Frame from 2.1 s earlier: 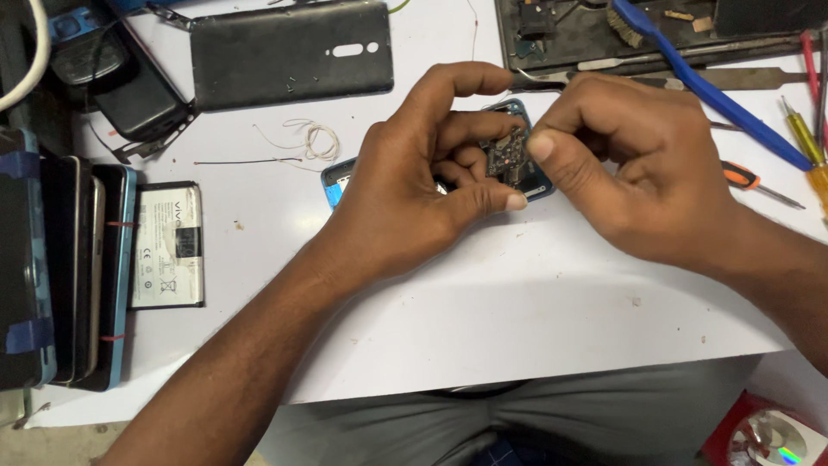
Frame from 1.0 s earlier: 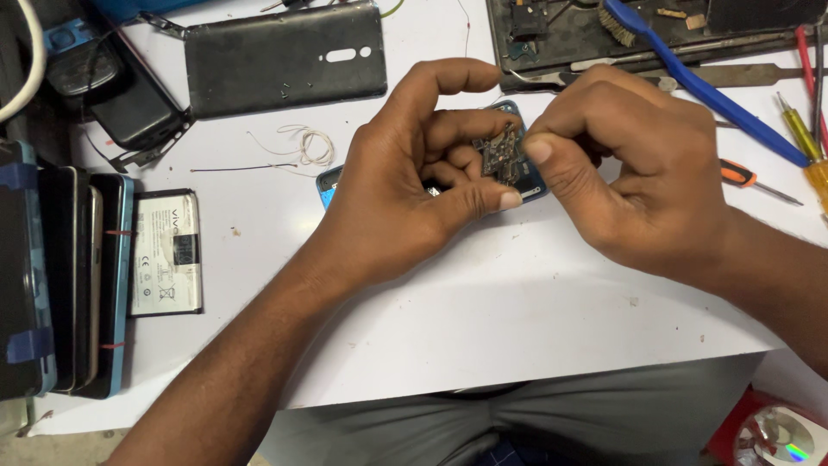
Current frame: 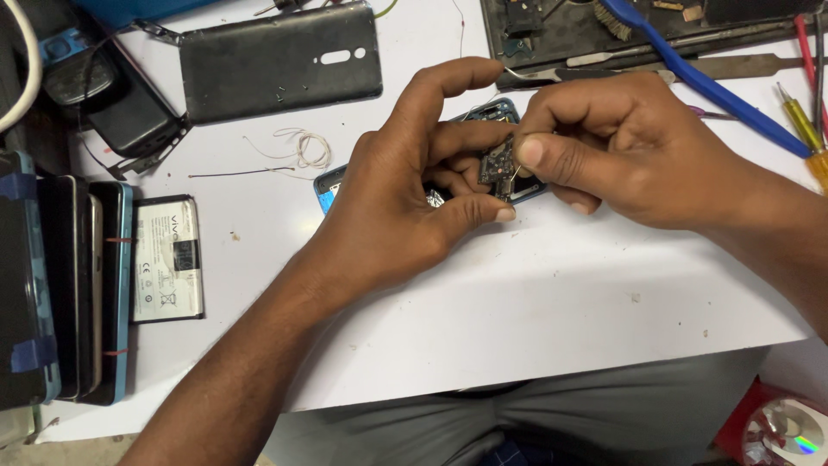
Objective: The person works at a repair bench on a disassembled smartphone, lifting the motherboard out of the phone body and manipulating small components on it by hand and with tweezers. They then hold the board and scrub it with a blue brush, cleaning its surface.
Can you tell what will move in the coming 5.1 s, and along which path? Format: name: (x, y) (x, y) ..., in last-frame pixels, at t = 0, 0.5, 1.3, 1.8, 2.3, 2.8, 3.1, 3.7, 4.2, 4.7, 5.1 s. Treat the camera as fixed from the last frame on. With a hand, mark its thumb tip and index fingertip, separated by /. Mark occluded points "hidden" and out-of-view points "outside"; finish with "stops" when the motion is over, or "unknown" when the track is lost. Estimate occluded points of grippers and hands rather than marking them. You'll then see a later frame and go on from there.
small black circuit board: (501, 166) (498, 159) (498, 153) (494, 162) (495, 163) (499, 155) (496, 157) (499, 172) (506, 171) (498, 156) (405, 78)
thin metal pin: (515, 172) (515, 172) (514, 154) (504, 175) (504, 172) (515, 160) (508, 165) (507, 181) (522, 174) (524, 154) (525, 137)
left hand: (510, 209)/(495, 69) (502, 202)/(488, 70) (503, 198)/(481, 75) (501, 207)/(494, 82) (497, 206)/(490, 82) (491, 201)/(485, 77) (497, 205)/(486, 78) (505, 216)/(499, 95) (509, 215)/(502, 98) (502, 204)/(501, 91) (428, 114)/(404, 44)
right hand: (525, 152)/(536, 182) (530, 142)/(537, 174) (528, 147)/(548, 151) (517, 161)/(531, 178) (518, 153)/(528, 186) (532, 141)/(536, 162) (525, 156)/(535, 171) (520, 160)/(529, 189) (537, 149)/(541, 181) (535, 154)/(542, 175) (549, 118)/(555, 141)

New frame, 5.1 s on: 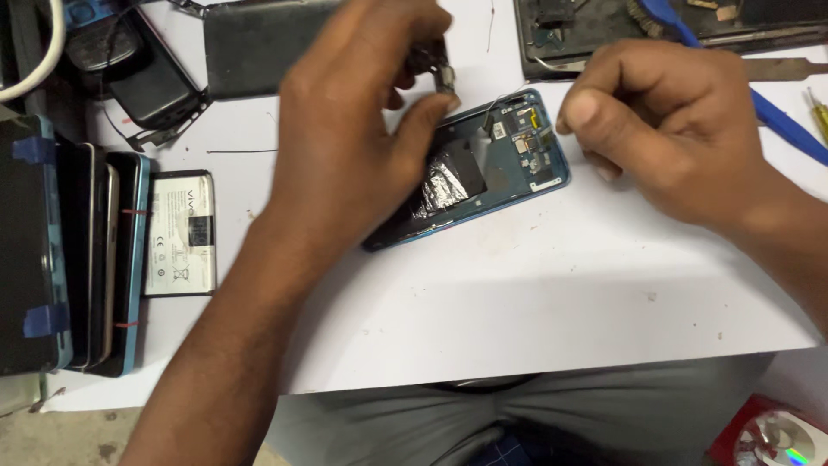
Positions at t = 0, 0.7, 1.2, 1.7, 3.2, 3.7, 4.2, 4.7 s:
small black circuit board: (433, 62) (394, 39) (423, 47) (438, 84) (533, 163) (562, 160) (585, 189) (578, 174)
thin metal pin: (549, 129) (541, 130) (536, 132) (537, 132) (609, 134) (605, 145) (617, 177) (599, 191)
left hand: (452, 101)/(436, 27) (399, 56)/(384, 14) (411, 51)/(402, 45) (425, 79)/(426, 70) (528, 141)/(529, 117) (535, 173)/(532, 155) (533, 194)/(540, 195) (525, 188)/(527, 189)
right hand: (574, 111)/(578, 136) (561, 124)/(570, 146) (555, 129)/(562, 144) (556, 126)/(565, 144) (639, 113)/(645, 137) (629, 142)/(645, 128) (631, 173)/(650, 170) (610, 204)/(636, 180)

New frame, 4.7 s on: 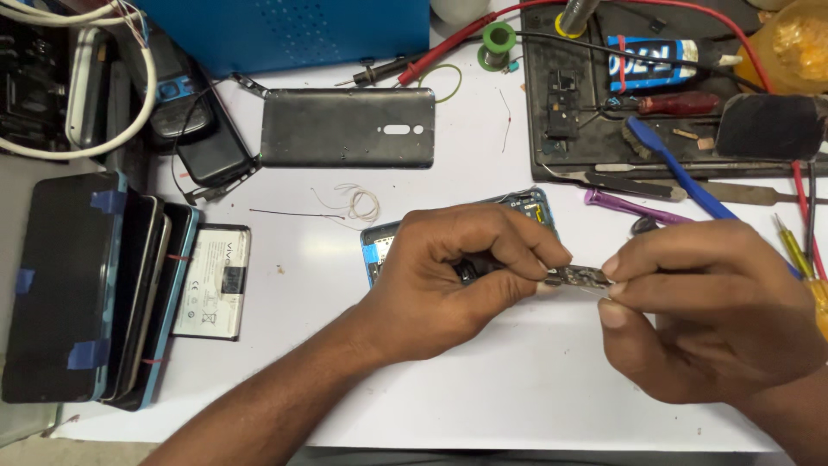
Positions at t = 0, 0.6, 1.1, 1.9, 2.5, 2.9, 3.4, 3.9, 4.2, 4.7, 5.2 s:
small black circuit board: (577, 276) (567, 268) (554, 260) (552, 247) (546, 244) (549, 243) (547, 243) (547, 243) (546, 245) (544, 246) (539, 245)
thin metal pin: (595, 291) (582, 291) (565, 282) (559, 274) (553, 259) (553, 258) (554, 256) (554, 262) (554, 261) (552, 262) (540, 260)
left hand: (530, 282)/(532, 285) (529, 278)/(525, 281) (516, 274)/(522, 273) (515, 272)/(516, 275) (512, 268)/(508, 271) (516, 266)/(509, 269) (519, 266)/(510, 273) (520, 266)/(507, 272) (522, 268)/(505, 270) (519, 269)/(506, 273) (508, 271)/(504, 276)
right hand: (605, 303)/(628, 289) (583, 303)/(598, 293) (576, 293)/(591, 289) (573, 290)/(589, 286) (574, 273)/(577, 262) (576, 270)/(579, 260) (574, 272)/(585, 264) (573, 272)/(587, 270) (574, 275)/(588, 273) (570, 274)/(584, 272) (561, 274)/(565, 269)

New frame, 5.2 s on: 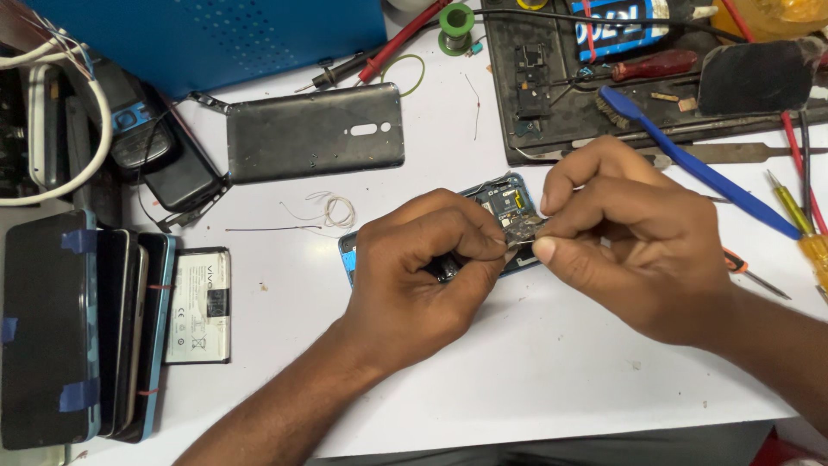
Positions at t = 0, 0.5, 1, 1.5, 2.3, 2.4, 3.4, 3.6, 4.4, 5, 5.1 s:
thin metal pin: (524, 242) (522, 244) (523, 241) (537, 243) (533, 238) (537, 240) (551, 243) (551, 245) (554, 245) (554, 253) (559, 254)
left hand: (492, 258)/(488, 264) (489, 258)/(482, 263) (485, 252)/(477, 260) (521, 290)/(497, 223) (536, 286)/(523, 188) (536, 286)/(520, 195) stops
right hand: (547, 254)/(551, 249) (552, 254)/(550, 251) (543, 258)/(549, 250) (560, 249)/(562, 242) (566, 249)/(555, 231) (569, 249)/(561, 229) (582, 246)/(583, 224) (578, 247)/(575, 226) (584, 248)/(585, 225) (580, 254)/(581, 234) (583, 250)/(586, 232)

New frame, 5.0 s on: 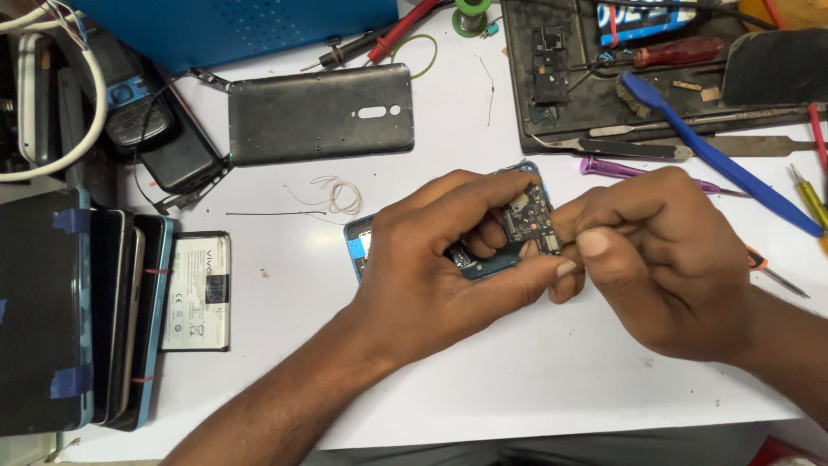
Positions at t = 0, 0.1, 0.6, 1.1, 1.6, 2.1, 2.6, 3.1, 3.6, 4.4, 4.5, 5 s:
thin metal pin: (568, 243) (573, 244) (572, 245) (571, 238) (572, 241) (550, 236) (555, 247) (561, 228) (548, 242) (551, 235) (555, 233) (566, 219)
left hand: (555, 274)/(533, 185) (556, 274)/(536, 186) (554, 275)/(532, 188) (555, 277)/(535, 185) (558, 278)/(537, 187) (549, 271)/(531, 183) (547, 275)/(538, 189) (548, 277)/(529, 182) (542, 271)/(527, 178) (538, 273)/(526, 175) (543, 276)/(530, 172) (549, 294)/(536, 183)
right hand: (595, 244)/(597, 223) (598, 240)/(601, 222) (598, 241)/(602, 220) (599, 243)/(604, 221) (599, 241)/(609, 219) (575, 234)/(564, 232) (577, 224)/(559, 240) (591, 225)/(574, 221) (569, 236)/(559, 232) (569, 211)/(549, 232) (579, 205)/(555, 227) (598, 205)/(584, 210)

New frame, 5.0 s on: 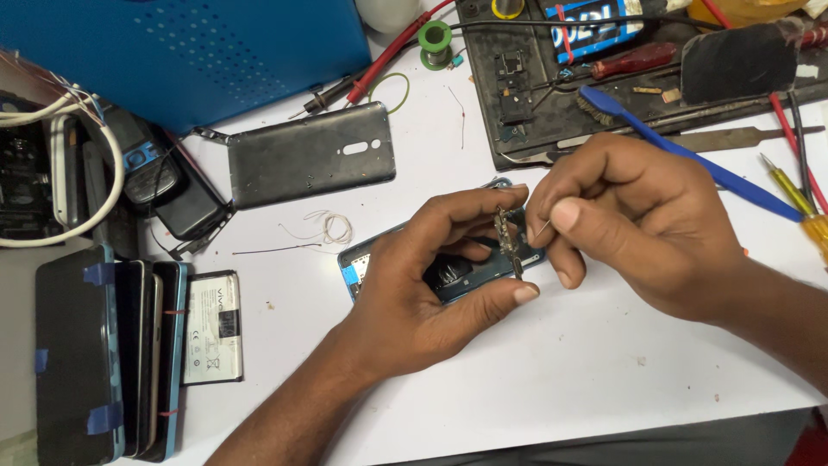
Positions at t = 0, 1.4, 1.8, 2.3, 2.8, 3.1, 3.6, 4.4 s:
thin metal pin: (542, 229) (557, 197) (558, 208) (562, 203) (536, 236) (533, 232) (535, 224) (538, 210)
left hand: (528, 303)/(507, 199) (527, 259)/(499, 243) (515, 250)/(490, 239) (507, 260)/(475, 263) (509, 264)/(471, 271) (514, 260)/(475, 267) (546, 292)/(519, 227) (534, 282)/(515, 224)
right hand: (570, 213)/(559, 219) (587, 197)/(582, 194) (584, 207)/(591, 202) (578, 215)/(591, 200) (559, 242)/(569, 226) (556, 238)/(562, 223) (559, 234)/(563, 221) (564, 217)/(560, 203)

